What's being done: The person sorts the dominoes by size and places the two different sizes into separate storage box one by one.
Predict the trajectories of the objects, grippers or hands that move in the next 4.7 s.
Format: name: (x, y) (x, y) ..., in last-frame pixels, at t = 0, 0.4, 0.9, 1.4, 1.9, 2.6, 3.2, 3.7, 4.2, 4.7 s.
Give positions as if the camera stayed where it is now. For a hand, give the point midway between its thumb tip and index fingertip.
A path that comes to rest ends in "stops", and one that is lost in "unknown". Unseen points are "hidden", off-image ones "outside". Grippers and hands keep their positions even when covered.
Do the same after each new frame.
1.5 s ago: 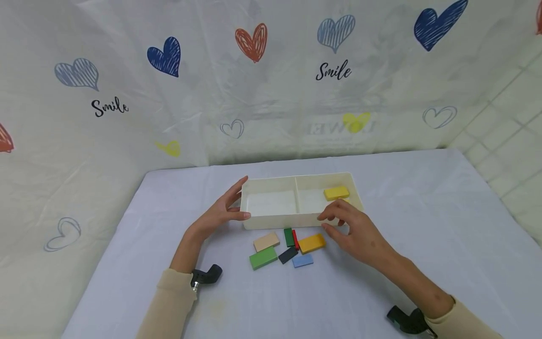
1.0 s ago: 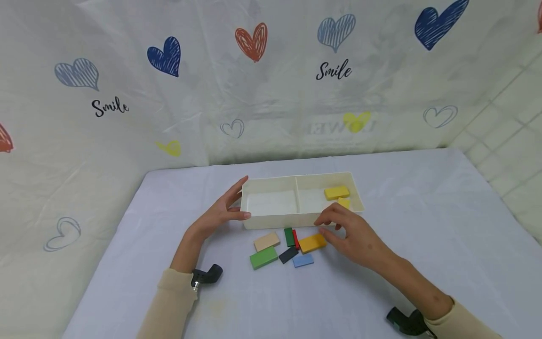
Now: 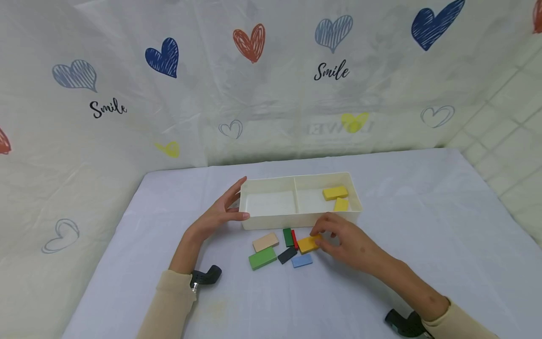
large orange-yellow domino: (310, 244) (310, 244) (310, 244) (312, 243) (310, 246) (309, 247) (308, 236) (309, 231) (309, 228) (310, 221)
right hand: (321, 242) (319, 246) (322, 249) (324, 252) (320, 252) (321, 252) (320, 243) (320, 236) (321, 233) (323, 228)

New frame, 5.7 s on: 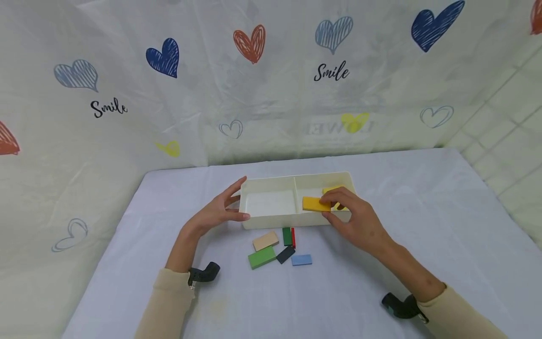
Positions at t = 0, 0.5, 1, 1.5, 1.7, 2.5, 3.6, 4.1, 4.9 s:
large orange-yellow domino: (317, 204) (319, 199) (322, 195) (321, 193) (321, 193) (321, 190) (317, 184) (315, 183) (310, 193)
right hand: (329, 210) (332, 204) (334, 199) (334, 197) (334, 197) (333, 195) (330, 188) (327, 187) (326, 185)

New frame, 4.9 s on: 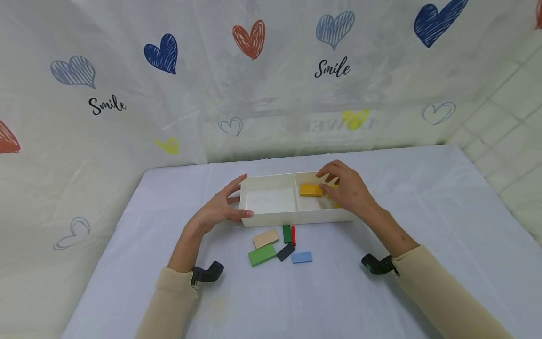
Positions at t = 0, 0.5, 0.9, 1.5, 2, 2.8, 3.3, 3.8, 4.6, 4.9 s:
right hand: (327, 183) (326, 184) (324, 187) (320, 193) (317, 197) (307, 208) (301, 217) (297, 225) (288, 235) (287, 238)

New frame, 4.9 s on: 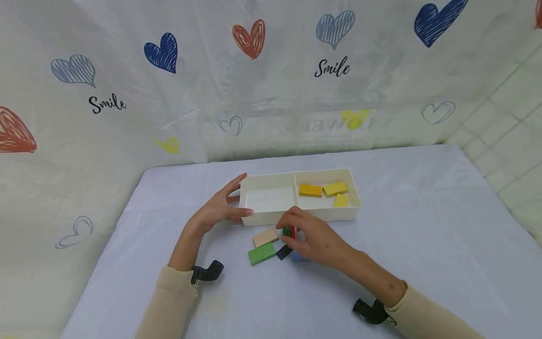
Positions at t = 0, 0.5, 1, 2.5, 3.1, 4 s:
right hand: (287, 237) (284, 243) (280, 246) (275, 256) (273, 260) (270, 263)

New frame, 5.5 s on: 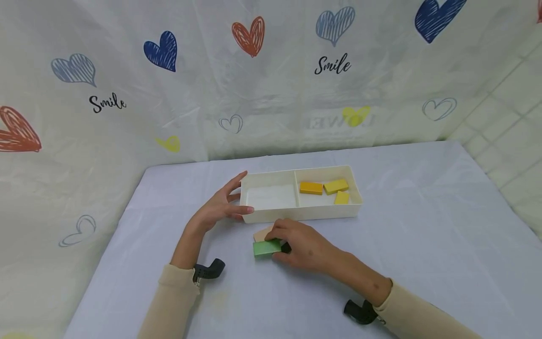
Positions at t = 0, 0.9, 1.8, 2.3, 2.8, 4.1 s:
large light green domino: (267, 248) (271, 238) (273, 233) (274, 230) (277, 225) (286, 210)
right hand: (277, 251) (280, 242) (283, 238) (283, 234) (287, 230) (295, 215)

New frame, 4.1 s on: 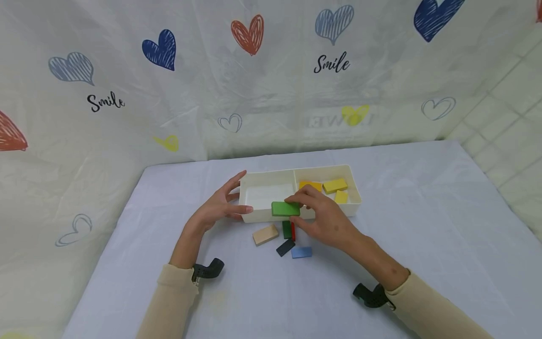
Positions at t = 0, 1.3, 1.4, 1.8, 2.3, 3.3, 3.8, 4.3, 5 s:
large light green domino: (285, 209) (298, 196) (298, 195) (302, 191) (306, 187) (312, 184) (315, 182) (317, 180) (319, 179)
right hand: (295, 214) (307, 200) (308, 200) (311, 195) (316, 191) (323, 187) (325, 186) (328, 184) (329, 183)

